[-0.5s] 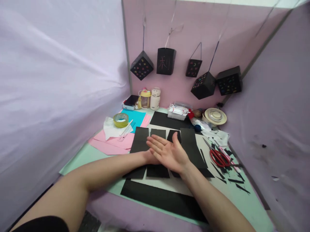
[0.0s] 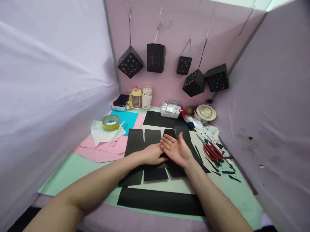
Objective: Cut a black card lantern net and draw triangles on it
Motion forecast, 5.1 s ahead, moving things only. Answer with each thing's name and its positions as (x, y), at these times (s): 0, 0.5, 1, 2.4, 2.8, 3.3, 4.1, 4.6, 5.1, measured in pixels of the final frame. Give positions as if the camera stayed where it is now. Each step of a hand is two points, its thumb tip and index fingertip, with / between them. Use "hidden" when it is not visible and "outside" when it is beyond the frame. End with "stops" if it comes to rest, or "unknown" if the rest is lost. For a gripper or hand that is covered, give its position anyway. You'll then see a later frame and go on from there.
white marker pen: (118, 130) (118, 130) (122, 127) (192, 170) (190, 171) (189, 168) (229, 153) (227, 137) (217, 137)
red-handled scissors: (212, 151) (212, 151) (212, 151) (212, 151) (212, 151) (215, 143) stops
left hand: (167, 159)/(168, 155) (118, 132)/(118, 133) (119, 134)/(119, 133) (183, 174)/(190, 169) (179, 174)/(189, 170) (179, 172)/(188, 169) (190, 168)/(189, 165) (184, 173)/(188, 159) (180, 167)/(187, 154)
right hand: (178, 132)/(167, 135) (167, 142)/(167, 146) (164, 146)/(164, 149) (215, 175)/(209, 162) (229, 170)/(222, 160) (213, 149)/(207, 143) (207, 141)/(201, 142) (213, 131)/(215, 136) (206, 134)/(209, 137)

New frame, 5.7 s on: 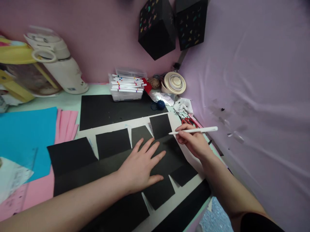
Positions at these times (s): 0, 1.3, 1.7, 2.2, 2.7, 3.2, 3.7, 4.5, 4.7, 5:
white marker pen: (194, 131) (191, 134) (189, 132) (185, 136) (181, 138) stops
right hand: (178, 131)/(179, 131) (176, 131)/(174, 132) (174, 134)/(174, 137) (169, 139)/(172, 141) (168, 139)/(170, 142) (167, 140)/(169, 143) (166, 139)/(168, 143) (166, 139)/(169, 143) (166, 139)/(169, 144) (166, 141)/(170, 145)

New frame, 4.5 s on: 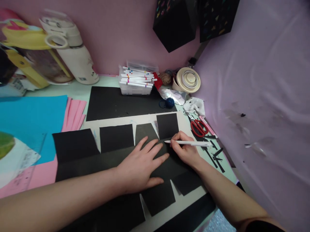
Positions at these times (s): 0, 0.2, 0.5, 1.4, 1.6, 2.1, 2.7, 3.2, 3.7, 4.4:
white marker pen: (188, 142) (187, 143) (188, 144) (190, 145) (189, 145) (188, 146) (191, 147) (190, 148) (188, 149) (191, 148)
right hand: (172, 140)/(174, 145) (172, 141)/(174, 146) (172, 142)/(175, 147) (174, 141)/(176, 146) (173, 141)/(174, 145) (172, 142)/(173, 146) (175, 142)/(177, 148) (175, 144)/(177, 149) (173, 145)/(174, 150) (176, 143)/(179, 149)

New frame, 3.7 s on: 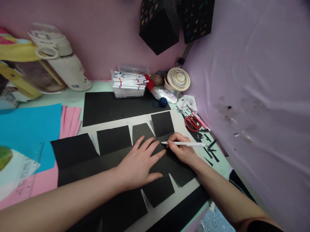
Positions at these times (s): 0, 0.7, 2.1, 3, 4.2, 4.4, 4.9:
white marker pen: (183, 144) (186, 143) (189, 133) (186, 134) stops
right hand: (169, 142)/(170, 146) (171, 139)/(175, 144) (174, 133)/(176, 137) (172, 133)/(173, 138) stops

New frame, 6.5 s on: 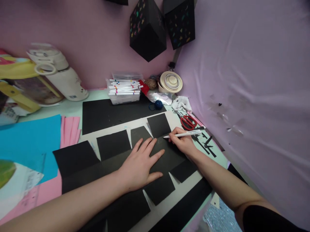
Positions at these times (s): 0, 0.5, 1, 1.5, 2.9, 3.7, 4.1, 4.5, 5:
white marker pen: (183, 135) (182, 135) (184, 135) (183, 136) (189, 133) (187, 128) stops
right hand: (169, 134)/(171, 140) (168, 135)/(170, 140) (171, 135)/(174, 140) (170, 136)/(172, 142) (174, 132)/(176, 137) (174, 131)/(175, 133) (175, 132)/(172, 134) stops

